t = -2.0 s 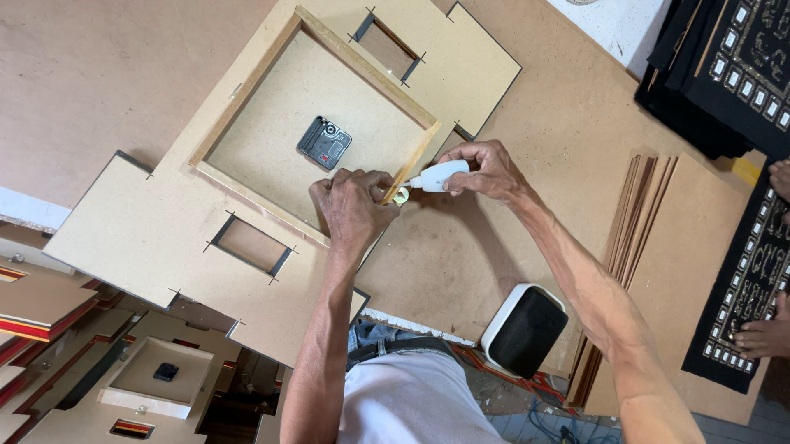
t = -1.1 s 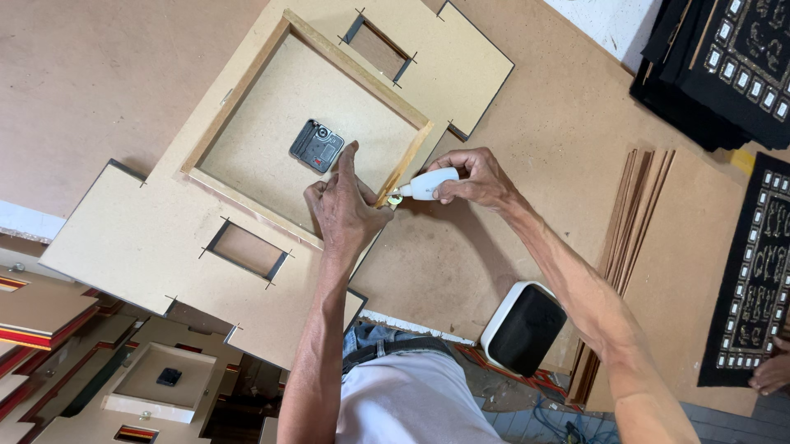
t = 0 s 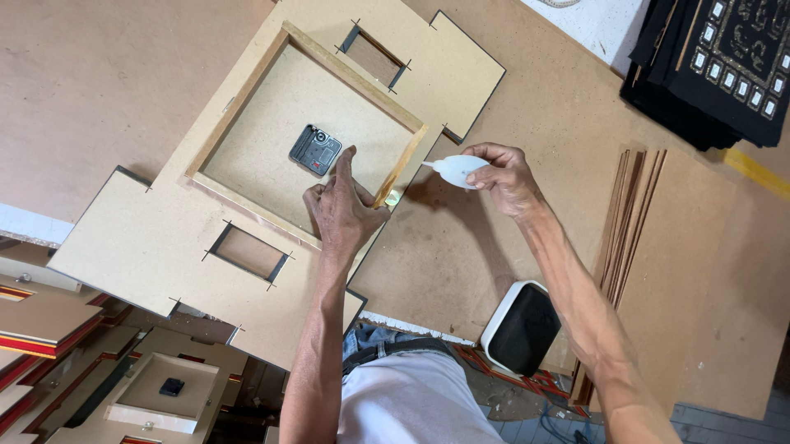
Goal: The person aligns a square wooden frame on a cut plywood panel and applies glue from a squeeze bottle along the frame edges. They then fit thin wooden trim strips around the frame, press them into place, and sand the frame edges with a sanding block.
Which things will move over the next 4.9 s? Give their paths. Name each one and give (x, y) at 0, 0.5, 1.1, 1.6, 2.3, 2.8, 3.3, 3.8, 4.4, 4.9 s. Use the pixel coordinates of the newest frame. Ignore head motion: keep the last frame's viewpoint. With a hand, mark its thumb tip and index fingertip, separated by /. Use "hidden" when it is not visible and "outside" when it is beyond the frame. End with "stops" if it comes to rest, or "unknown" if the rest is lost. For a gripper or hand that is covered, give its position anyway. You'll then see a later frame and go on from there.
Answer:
white glue squeeze bottle: (460, 170) (482, 184) (438, 228) (413, 242) (401, 242) (402, 241) (403, 239) (402, 237) (447, 234) (464, 309)
left hand: (381, 212)/(353, 150) (372, 203)/(353, 151) (344, 265)/(336, 243) (355, 256)/(347, 243) (342, 256)/(343, 234) (345, 256)/(344, 233) (343, 253)/(343, 229) (343, 253)/(341, 225) (330, 254)/(328, 222) (351, 289)/(352, 280)
right hand: (472, 178)/(464, 160) (495, 198)/(483, 168) (452, 236)/(441, 213) (427, 249)/(418, 231) (406, 250)/(401, 232) (407, 249)/(402, 232) (408, 248)/(404, 230) (409, 245)/(405, 227) (452, 255)/(450, 219) (452, 327)/(464, 301)

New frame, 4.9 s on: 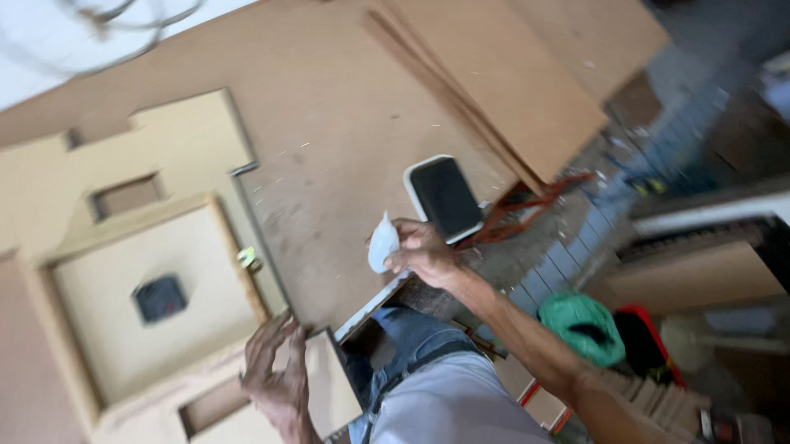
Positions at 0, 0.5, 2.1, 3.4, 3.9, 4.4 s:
cut plywood clock panel with square frame: (154, 302) (154, 302) (154, 302) (169, 277) (130, 323) (129, 319)
white glue squeeze bottle: (383, 244) (582, 347) hidden hidden hidden hidden
left hand: (302, 330)/(294, 325) (433, 290)/(425, 272) (512, 284)/(507, 275) (277, 412)/(263, 417) outside outside
right hand: (390, 264)/(378, 240) (572, 357)/(582, 338) (646, 312)/(650, 312) (317, 242)/(309, 230) (243, 167)/(260, 150) (239, 177)/(257, 166)

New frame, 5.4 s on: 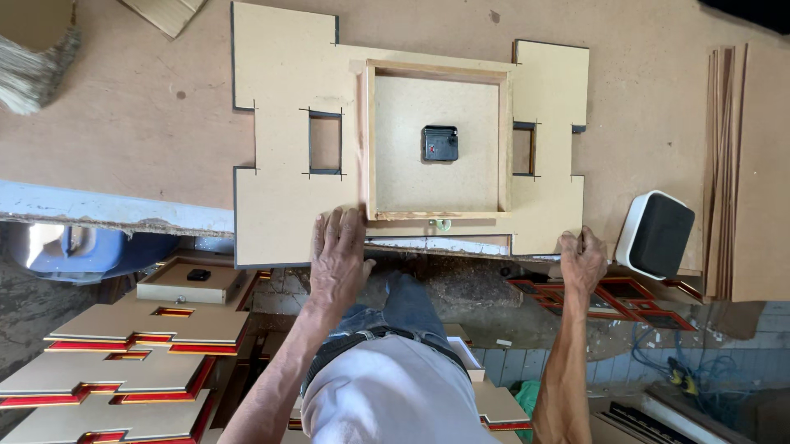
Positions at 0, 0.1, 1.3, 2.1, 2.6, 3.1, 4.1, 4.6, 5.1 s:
cut plywood clock panel with square frame: (420, 146) (421, 147) (424, 139) (438, 120) (438, 130) stops
brown paper tape strip: hidden hidden hidden hidden hidden hidden (615, 328) (635, 296) (617, 283)
left hand: (369, 266)/(357, 216) (373, 273)/(360, 225) (299, 191)/(231, 172) (220, 13)/outside unknown
right hand: (564, 231)/(584, 224) (566, 231)/(584, 223) (565, 235)/(583, 229) (551, 213)/(562, 212) (568, 264)/(593, 255) (549, 282)/(571, 265) (608, 332)/(626, 320) (628, 305)/(636, 296) (612, 293)/(625, 288)

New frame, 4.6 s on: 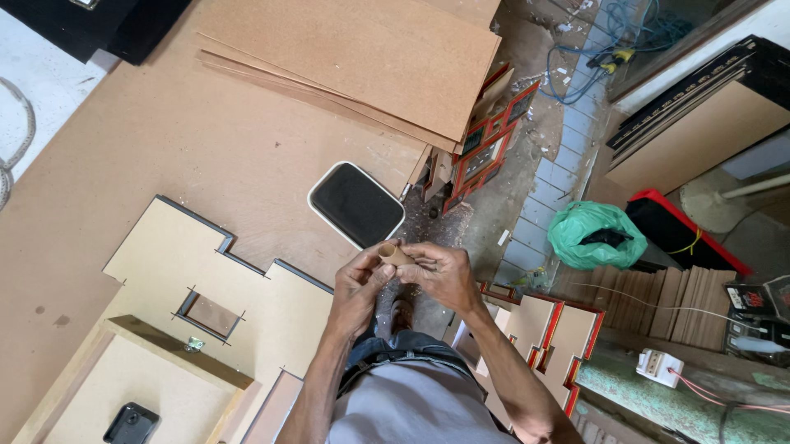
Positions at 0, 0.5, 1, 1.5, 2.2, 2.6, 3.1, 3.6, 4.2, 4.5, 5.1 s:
brown paper tape strip: (395, 257) (382, 260) (402, 258) (432, 251) (412, 248) (413, 253) (384, 259) (349, 202) (354, 203) (354, 200) (361, 205)
left hand: (392, 269)/(394, 244) (387, 272)/(380, 256) (367, 221)/(349, 184) (366, 232)/(345, 187) (282, 222)/(343, 208) (330, 225)/(341, 249) (367, 255)/(368, 224) (339, 202)/(326, 163) (389, 263)/(388, 215) (394, 263)/(392, 215) (381, 268)/(355, 187)
right hand: (400, 271)/(400, 249) (389, 271)/(391, 250) (411, 262)/(413, 257) (445, 260)/(445, 247) (425, 255)/(425, 242) (426, 261)/(428, 249) (397, 264)/(401, 260) (365, 219)/(370, 218) (404, 233)/(411, 216) (426, 244)/(429, 226) (363, 264)/(370, 213)

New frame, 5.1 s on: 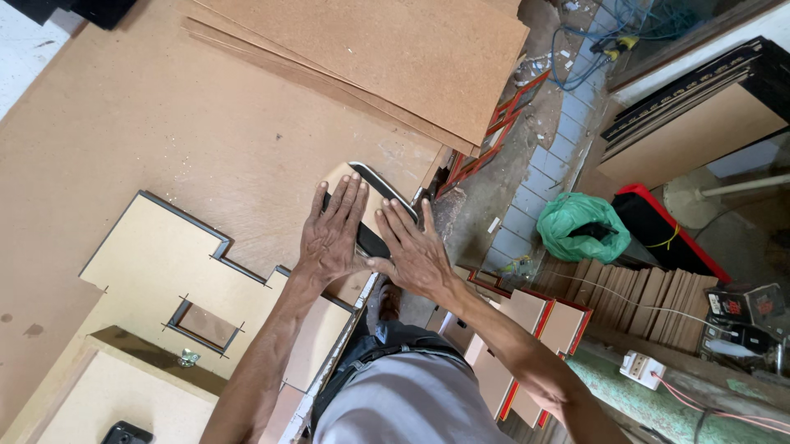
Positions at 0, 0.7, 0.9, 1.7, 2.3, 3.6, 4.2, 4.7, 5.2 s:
brown paper tape strip: (368, 205) (364, 193) (378, 204) (366, 193) (364, 191) (429, 259) (422, 248) outside (235, 430)
left hand: (387, 272)/(363, 185) (398, 262)/(391, 201) (395, 270)/(371, 185) (388, 263)/(383, 192) (395, 262)/(382, 190) (409, 242)/(386, 192) (404, 229)/(374, 182) outside outside
right hand: (368, 267)/(378, 213) (406, 232)/(410, 209) (392, 229)/(407, 207) (389, 219)/(408, 200) (388, 218)/(401, 216) (464, 287)/(465, 291) (447, 263)/(446, 251) (346, 441)/(340, 428) (279, 359)/(277, 346)

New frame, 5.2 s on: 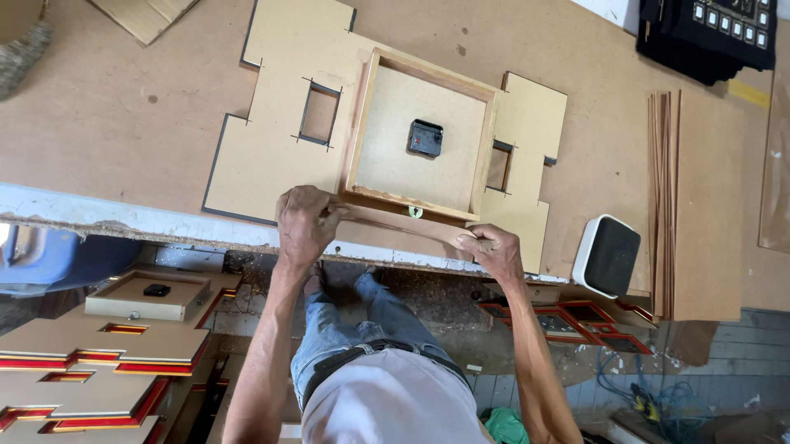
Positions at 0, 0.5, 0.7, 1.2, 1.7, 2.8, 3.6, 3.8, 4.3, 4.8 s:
left hand: (342, 210)/(335, 203) (347, 198)/(339, 196) (345, 195)/(339, 195) (345, 196)/(336, 196) (348, 193)/(341, 192) (344, 201)/(336, 203) (355, 207)/(351, 179) (355, 204)/(356, 187) (356, 210)/(351, 189) (366, 213)/(364, 194)
right hand: (463, 240)/(468, 234) (466, 238)/(471, 233) (463, 240)/(468, 234) (466, 235)/(473, 230) (468, 234)/(472, 228) (467, 229)/(495, 210) (436, 224)/(444, 208) (436, 225)/(446, 212) (459, 227)/(456, 218) (439, 224)/(443, 207)

